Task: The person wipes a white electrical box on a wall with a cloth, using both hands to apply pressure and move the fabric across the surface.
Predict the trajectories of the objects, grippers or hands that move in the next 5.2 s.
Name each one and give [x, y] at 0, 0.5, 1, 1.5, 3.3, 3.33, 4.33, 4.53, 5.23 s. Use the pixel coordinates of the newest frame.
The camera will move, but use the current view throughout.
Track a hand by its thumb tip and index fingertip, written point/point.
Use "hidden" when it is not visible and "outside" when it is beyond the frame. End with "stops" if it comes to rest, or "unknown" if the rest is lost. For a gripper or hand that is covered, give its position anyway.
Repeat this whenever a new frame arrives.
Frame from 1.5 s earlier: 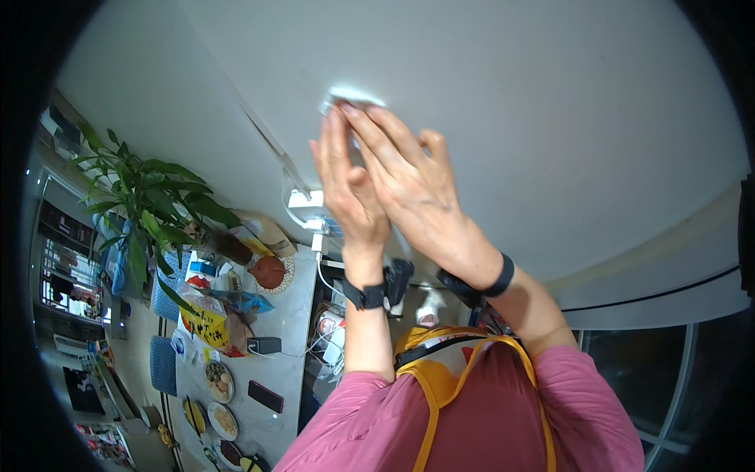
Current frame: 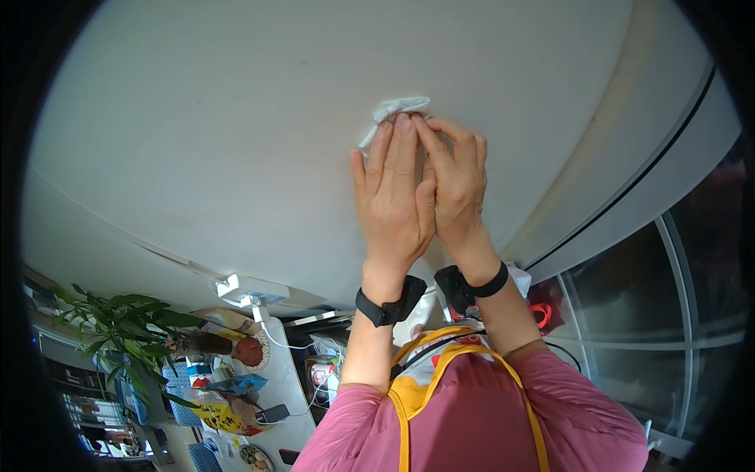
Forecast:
white cleaning cloth: [392, 113] [441, 122] [291, 222] [382, 204] [464, 198] [464, 200] [476, 155] [465, 143] [489, 146]
left hand: [429, 179]/[405, 130] [461, 180]/[451, 135] [316, 268]/[294, 229] [409, 233]/[386, 210] [453, 201]/[454, 180] [453, 202]/[456, 182] [491, 179]/[495, 151] [508, 174]/[509, 142] [507, 174]/[508, 150]
right hand: [422, 162]/[420, 125] [454, 164]/[459, 131] [309, 259]/[306, 222] [401, 228]/[397, 206] [471, 197]/[463, 189] [470, 198]/[462, 191] [473, 187]/[482, 157] [483, 179]/[502, 152] [473, 177]/[501, 152]

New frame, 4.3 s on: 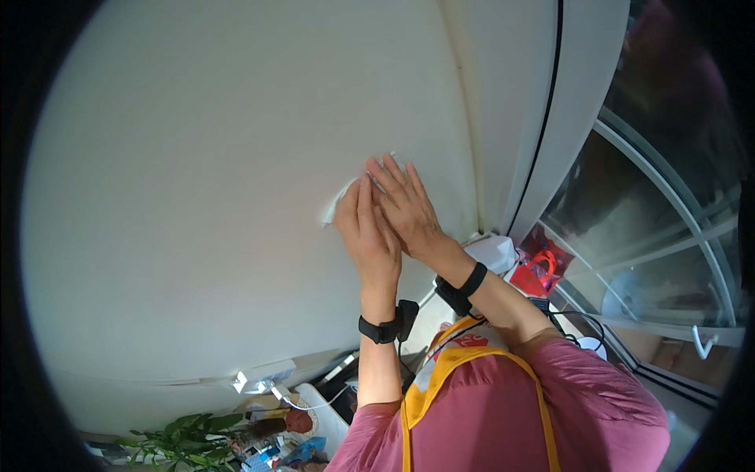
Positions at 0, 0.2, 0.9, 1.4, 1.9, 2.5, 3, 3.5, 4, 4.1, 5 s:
white cleaning cloth: [357, 185] [335, 185] [363, 170] [389, 147] [398, 141] [411, 166] [373, 244] [386, 228] [402, 198] [406, 185] [403, 195]
left hand: [378, 202]/[367, 174] [387, 190]/[372, 159] [390, 189]/[380, 164] [416, 184]/[399, 156] [430, 171]/[414, 143] [424, 198]/[421, 170] [380, 273]/[377, 248] [398, 253]/[393, 232] [415, 225]/[406, 204] [418, 218]/[411, 197] [417, 222]/[409, 207]
right hand: [378, 210]/[368, 180] [377, 202]/[378, 167] [371, 203]/[382, 164] [378, 200]/[399, 153] [390, 191]/[409, 143] [410, 198]/[419, 167] [367, 275]/[375, 243] [379, 255]/[383, 226] [394, 223]/[406, 189] [397, 214]/[410, 179] [401, 220]/[415, 184]

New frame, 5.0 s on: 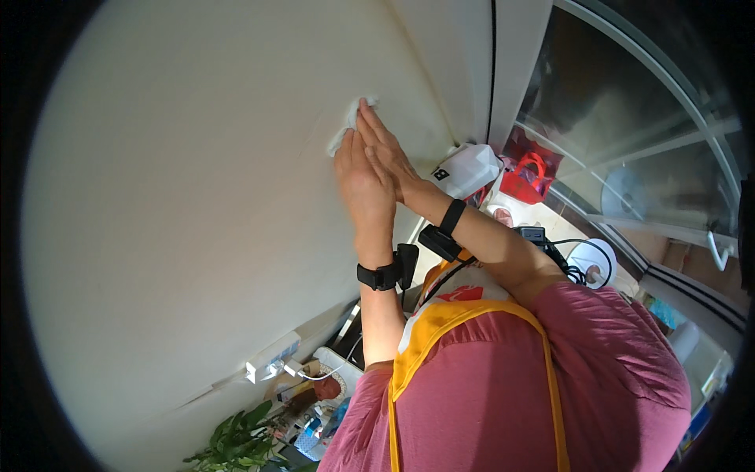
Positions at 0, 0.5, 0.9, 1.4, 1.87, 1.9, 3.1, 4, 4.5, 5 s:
white cleaning cloth: [350, 123] [349, 148] [326, 226] [318, 212] [324, 195] [320, 190] [298, 209] [267, 238] [255, 241] [255, 241]
left hand: [373, 148]/[361, 134] [367, 169]/[359, 157] [331, 241]/[327, 231] [329, 223]/[325, 210] [329, 210]/[329, 199] [327, 209]/[326, 197] [301, 233]/[303, 219] [276, 254]/[275, 244] [276, 254]/[263, 240] [276, 257]/[263, 243]
right hand: [356, 150]/[362, 108] [355, 171]/[361, 135] [345, 232]/[339, 219] [339, 211]/[326, 203] [342, 187]/[335, 185] [341, 183]/[334, 181] [312, 200]/[305, 196] [277, 234]/[278, 228] [268, 228]/[271, 225] [265, 232]/[272, 227]

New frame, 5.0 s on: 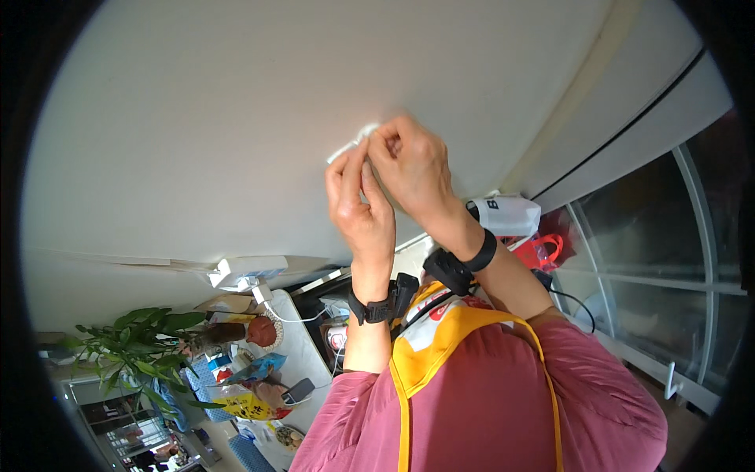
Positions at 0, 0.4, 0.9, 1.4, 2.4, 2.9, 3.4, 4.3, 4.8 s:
white cleaning cloth: [356, 140] [362, 146] [350, 174] [343, 179] [358, 142] [378, 153] [396, 163] [427, 116] [397, 106]
left hand: [365, 171]/[364, 148] [370, 170]/[371, 149] [353, 188]/[353, 172] [347, 193]/[345, 179] [368, 169]/[363, 154] [372, 168]/[370, 156] [388, 175]/[378, 161] [389, 161]/[392, 147] [358, 175]/[367, 162]
right hand: [375, 140]/[384, 141] [380, 144]/[390, 148] [366, 167]/[374, 168] [358, 171]/[364, 171] [378, 139]/[388, 142] [384, 144]/[392, 149] [426, 148]/[432, 146] [431, 124]/[439, 121] [424, 133]/[410, 102]

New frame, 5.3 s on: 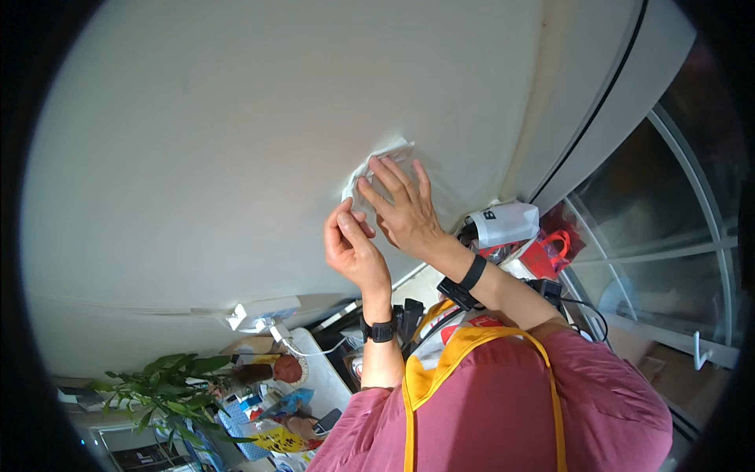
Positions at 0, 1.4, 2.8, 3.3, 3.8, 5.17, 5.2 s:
white cleaning cloth: [375, 164] [401, 76] [371, 169] [348, 177] [320, 214] [280, 248] [281, 249]
left hand: [342, 214]/[349, 200] [359, 205]/[335, 184] [319, 223]/[290, 191] [283, 267]/[254, 250] [264, 299]/[241, 289] [277, 255]/[276, 261] [275, 254]/[275, 260]
right hand: [385, 202]/[365, 174] [378, 136]/[380, 82] [369, 218]/[353, 180] [354, 228]/[336, 194] [339, 249]/[313, 230] [317, 262]/[288, 250] [317, 262]/[288, 252]

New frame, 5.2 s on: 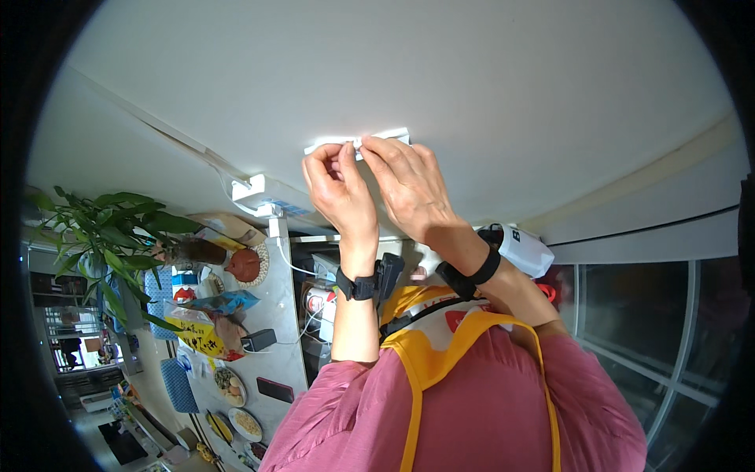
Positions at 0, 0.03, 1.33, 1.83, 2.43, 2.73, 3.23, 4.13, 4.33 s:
white cleaning cloth: [357, 144] [358, 144] [357, 131] [339, 126] [361, 143] [321, 101] [428, 139] [434, 129] [429, 97]
left hand: [348, 148]/[341, 154] [347, 146]/[340, 152] [339, 125]/[335, 135] [310, 114]/[307, 124] [335, 131]/[332, 143] [295, 86]/[291, 98] [406, 138]/[398, 147] [440, 162]/[448, 134] [449, 137]/[450, 102]
right hand: [385, 182]/[369, 152] [384, 182]/[367, 153] [381, 176]/[372, 137] [358, 167]/[345, 123] [389, 183]/[378, 143] [369, 158]/[351, 115] [453, 176]/[452, 141] [452, 172]/[453, 137] [450, 155]/[453, 110]

